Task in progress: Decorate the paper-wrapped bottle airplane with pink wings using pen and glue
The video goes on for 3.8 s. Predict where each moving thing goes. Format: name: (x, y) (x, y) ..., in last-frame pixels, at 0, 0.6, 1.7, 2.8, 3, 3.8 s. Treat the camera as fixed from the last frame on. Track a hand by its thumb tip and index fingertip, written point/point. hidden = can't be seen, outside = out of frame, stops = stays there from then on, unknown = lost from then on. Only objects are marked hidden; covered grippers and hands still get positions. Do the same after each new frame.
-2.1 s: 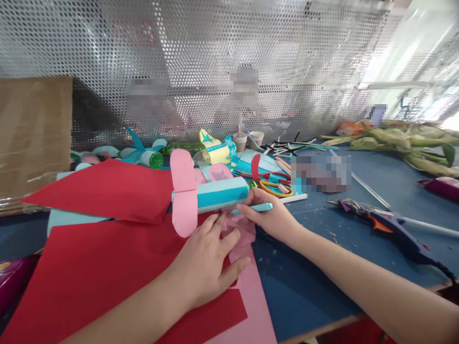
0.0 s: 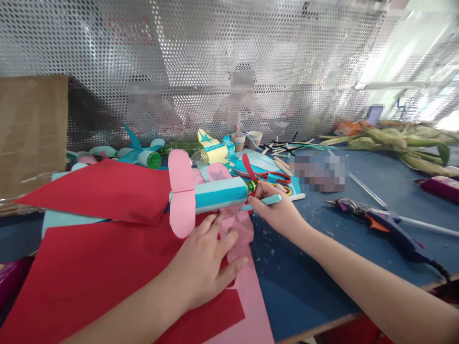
light blue pen: (263, 203) (253, 210) (263, 210) (254, 208) (253, 207) (257, 212)
left hand: (243, 260)/(237, 237) (244, 260)/(236, 239) (243, 261)/(235, 233) (243, 260)/(230, 223) stops
right hand: (249, 200)/(259, 204) (238, 208)/(250, 210) (252, 209)/(261, 211) (239, 206)/(249, 208) (238, 205)/(249, 207) (243, 211)/(254, 213)

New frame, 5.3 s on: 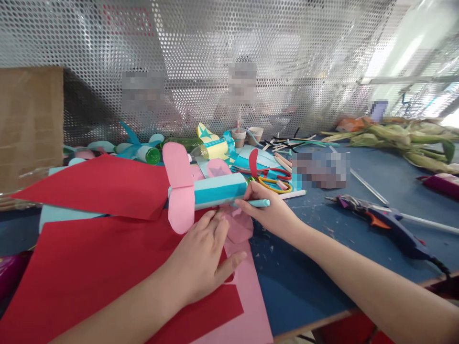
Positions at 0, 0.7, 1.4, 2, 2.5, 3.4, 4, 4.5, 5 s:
light blue pen: (252, 204) (265, 205) (251, 208) (250, 208) (257, 209) (268, 203) (270, 206) (268, 208) (270, 205)
right hand: (237, 203)/(248, 204) (255, 205)/(266, 206) (234, 209)/(246, 210) (234, 209)/(247, 209) (246, 212)/(255, 211) (257, 204)/(268, 206) stops

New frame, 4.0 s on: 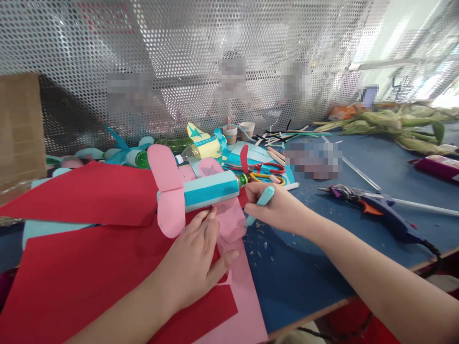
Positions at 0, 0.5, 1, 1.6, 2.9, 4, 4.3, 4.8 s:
light blue pen: (260, 204) (259, 205) (261, 202) (253, 202) (247, 199) stops
right hand: (247, 208)/(257, 209) (248, 208)/(258, 208) (248, 205)/(258, 206) (236, 203)/(245, 204) (231, 202)/(241, 202) stops

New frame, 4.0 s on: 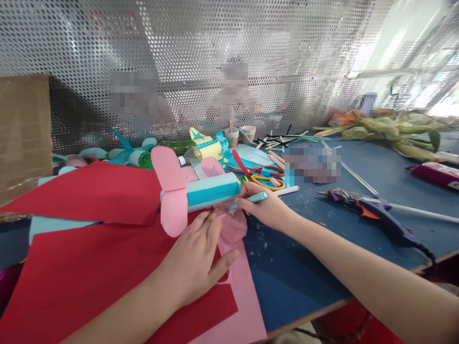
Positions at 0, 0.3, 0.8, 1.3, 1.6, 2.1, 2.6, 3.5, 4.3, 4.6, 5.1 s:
right hand: (235, 203)/(243, 203) (235, 202)/(243, 202) (234, 202)/(242, 203) (236, 202)/(243, 203) (243, 193)/(251, 198) (244, 197)/(251, 200) (242, 197)/(250, 200) (244, 196)/(251, 200) (247, 196)/(254, 199) (247, 197)/(253, 201) (243, 199)/(250, 203)

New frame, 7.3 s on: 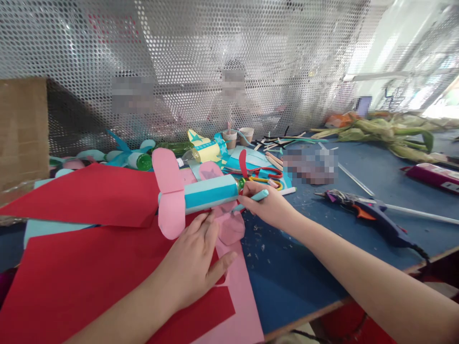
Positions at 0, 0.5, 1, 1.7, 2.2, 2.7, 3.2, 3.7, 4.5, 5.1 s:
light blue pen: (252, 200) (254, 198) (254, 198) (244, 204) stops
right hand: (242, 200)/(249, 203) (242, 198)/(249, 201) (243, 197)/(251, 201) (228, 206)/(237, 208) (227, 207)/(237, 209) (226, 206)/(236, 209) (227, 207)/(237, 209) (231, 205)/(239, 209) (233, 204)/(241, 207) (228, 204)/(239, 208)

